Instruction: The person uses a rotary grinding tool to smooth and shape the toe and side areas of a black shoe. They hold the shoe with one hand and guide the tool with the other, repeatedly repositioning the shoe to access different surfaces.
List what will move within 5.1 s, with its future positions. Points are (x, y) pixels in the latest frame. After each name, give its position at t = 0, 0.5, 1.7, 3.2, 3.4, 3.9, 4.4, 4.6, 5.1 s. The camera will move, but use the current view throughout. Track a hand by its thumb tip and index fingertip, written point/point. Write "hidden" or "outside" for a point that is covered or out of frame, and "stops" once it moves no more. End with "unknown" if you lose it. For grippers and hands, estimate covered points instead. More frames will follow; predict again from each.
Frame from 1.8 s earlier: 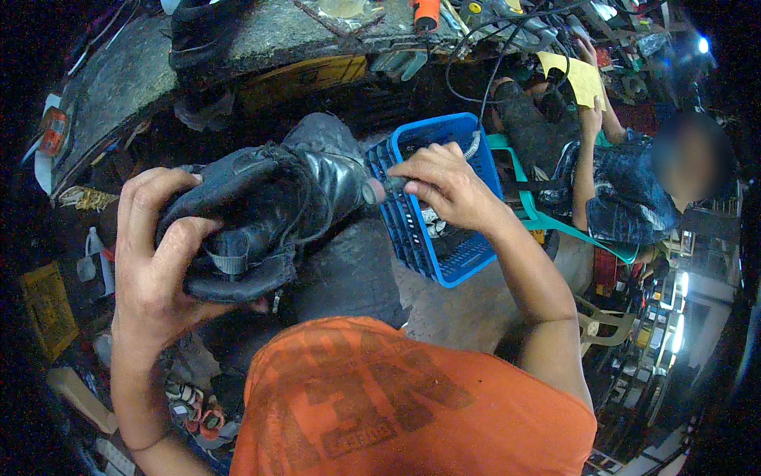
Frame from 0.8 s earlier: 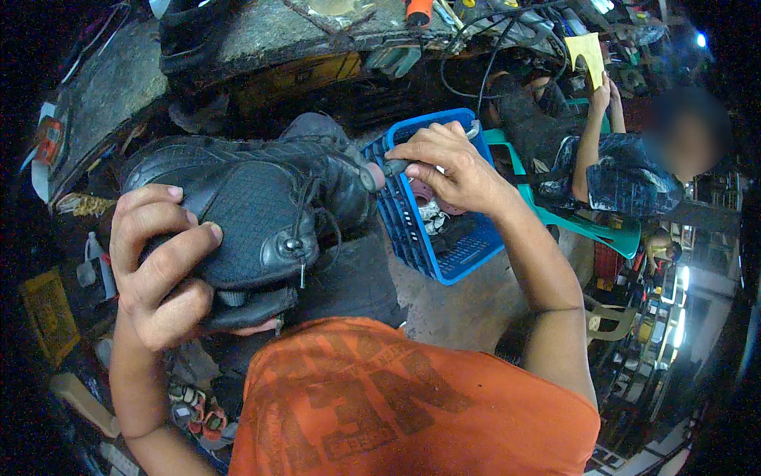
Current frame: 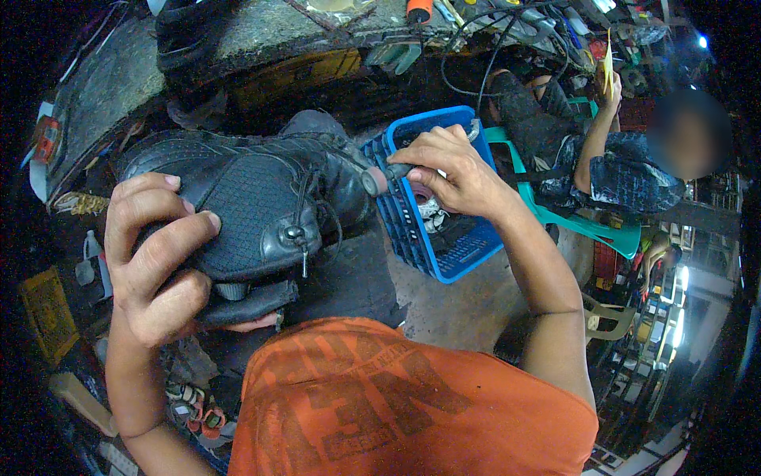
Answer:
black lace-up boot: (244, 208) (251, 202) (252, 197) (255, 199) (256, 198) (236, 187) (291, 163) (295, 173) (288, 189)
corded rotary grinding tool: (400, 171) (403, 167) (399, 161) (400, 165) (400, 159) (411, 149) (433, 140) (439, 140) (430, 194)
left hand: (208, 303)/(177, 281) (233, 301)/(186, 278) (267, 278)/(194, 262) (264, 285)/(194, 258) (262, 308)/(190, 264) (121, 217)/(136, 180) (202, 108)/(210, 108) (210, 131)/(207, 148) (216, 210)/(204, 225)
right hand: (407, 178)/(394, 161) (411, 174)/(398, 156) (409, 170)/(396, 152) (410, 175)/(397, 155) (411, 167)/(397, 148) (416, 159)/(404, 139) (439, 149)/(427, 129) (443, 153)/(432, 134) (438, 202)/(425, 181)

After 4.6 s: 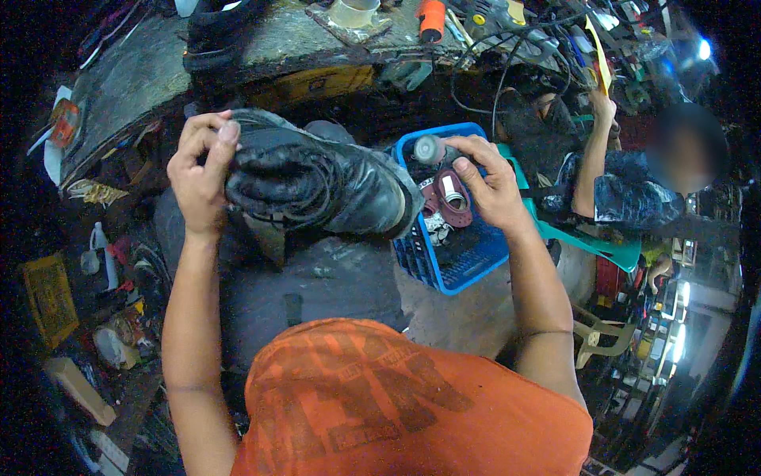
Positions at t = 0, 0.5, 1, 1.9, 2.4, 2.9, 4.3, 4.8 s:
black lace-up boot: (312, 178) (306, 192) (307, 192) (309, 201) (309, 200) (310, 199) stops
corded rotary grinding tool: (447, 154) (438, 204) (432, 199) (433, 204) (434, 204) (437, 208) stops
left hand: (233, 132)/(229, 149) (237, 206)/(225, 220) (247, 211)/(234, 221) (257, 220)/(246, 227) (256, 221)/(245, 228) (257, 216)/(245, 225) (267, 210)/(251, 219) (273, 210)/(256, 220)
right hand: (451, 165)/(441, 147) (445, 211)/(433, 192) (440, 205)/(430, 187) (440, 211)/(427, 194) (441, 211)/(428, 194) (444, 215)/(432, 197) (446, 215)/(434, 199) (449, 214)/(438, 196)

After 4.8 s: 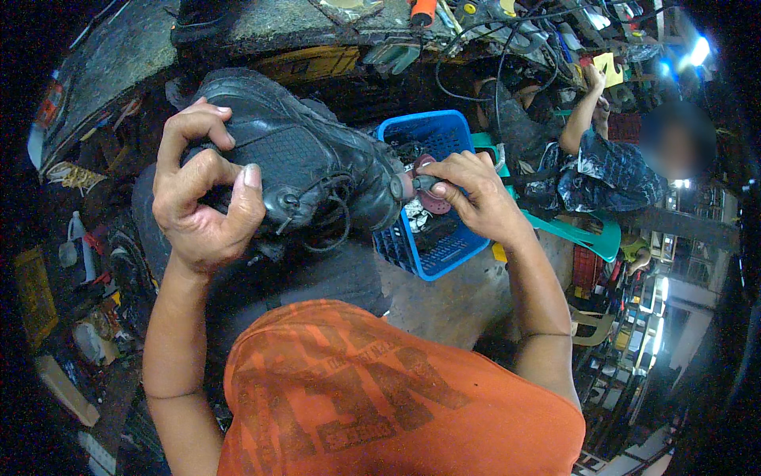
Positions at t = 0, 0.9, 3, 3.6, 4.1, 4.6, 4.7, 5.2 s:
black lace-up boot: (294, 157) (299, 161) (307, 150) (303, 145) (320, 120) (311, 122) (310, 124) (303, 118)
corded rotary grinding tool: (426, 183) (430, 190) (419, 200) (455, 160) (464, 145) (455, 120) (432, 117) (395, 146)
left hand: (249, 173)/(230, 183) (255, 176)/(236, 186) (264, 123)/(238, 137) (250, 91)/(226, 113) (299, 45)/(281, 4) (311, 152)/(267, 94) (317, 150)/(272, 98) (333, 151)/(286, 112)
right hand: (435, 190)/(423, 171) (439, 196)/(427, 179) (435, 201)/(423, 182) (459, 171)/(452, 150) (465, 153)/(462, 136) (448, 132)/(452, 117) (427, 126)/(434, 112) (381, 153)/(387, 133)

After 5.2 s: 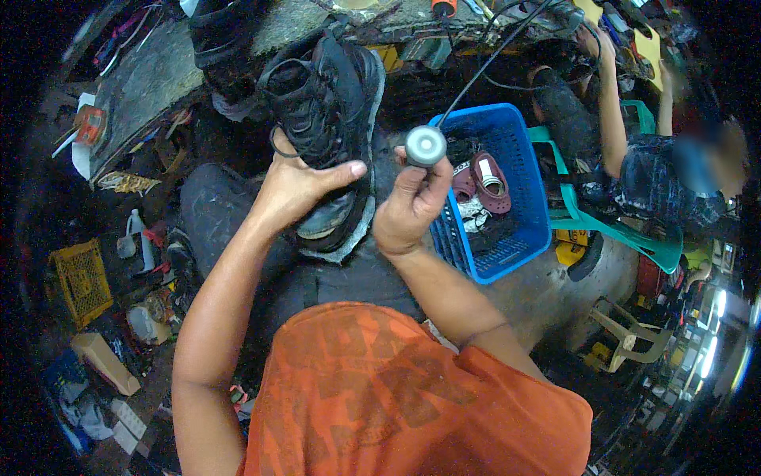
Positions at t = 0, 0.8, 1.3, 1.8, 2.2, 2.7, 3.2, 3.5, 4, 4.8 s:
black lace-up boot: (331, 133) (347, 133) (342, 128) (333, 77) (318, 87) hidden hidden hidden hidden hidden
corded rotary grinding tool: (423, 157) (427, 192) (458, 168) (456, 146) (435, 144) (425, 143) stops
left hand: (361, 165)/(316, 127) (357, 161)/(333, 141) (353, 157)/(313, 128) (333, 117)/(288, 94) (333, 135)/(293, 114) unknown
right hand: (407, 167)/(416, 143) (429, 202)/(425, 180) (459, 177)/(453, 159) (455, 155)/(452, 135) (434, 154)/(431, 134) (427, 152)/(424, 134) stops

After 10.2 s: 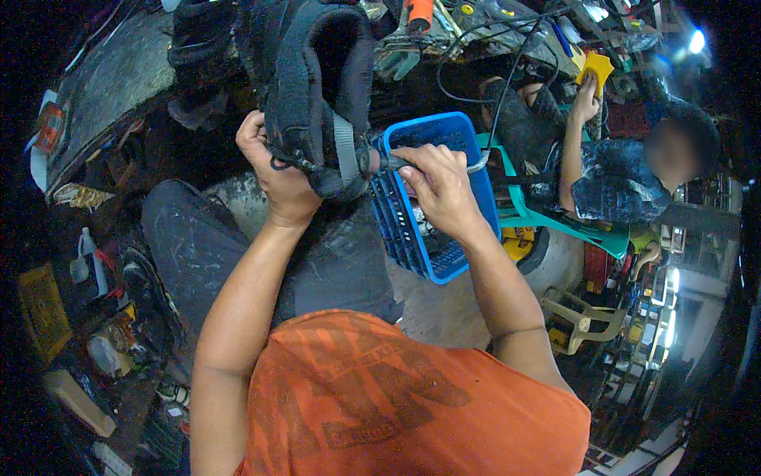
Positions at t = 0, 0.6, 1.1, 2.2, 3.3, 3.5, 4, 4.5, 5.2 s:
black lace-up boot: (315, 89) (313, 90) (317, 92) (312, 93) (277, 109) (280, 110) (282, 111) (284, 111) (289, 108)
corded rotary grinding tool: (396, 162) (398, 161) (402, 159) (413, 155) (396, 152) (391, 156) (389, 154) (389, 155) (390, 162)
left hand: (328, 137)/(281, 110) (330, 138)/(270, 109) (323, 137)/(268, 110) (313, 140)/(262, 117) (323, 158)/(286, 121) (325, 159)/(290, 121) (324, 160)/(292, 121) (321, 158)/(293, 119) (286, 160)/(254, 128)
right hand: (401, 172)/(396, 154) (401, 171)/(395, 154) (410, 168)/(404, 150) (419, 165)/(412, 148) (401, 163)/(401, 146) (396, 165)/(396, 147) (394, 164)/(393, 146) (393, 165)/(392, 146) (393, 173)/(394, 153)

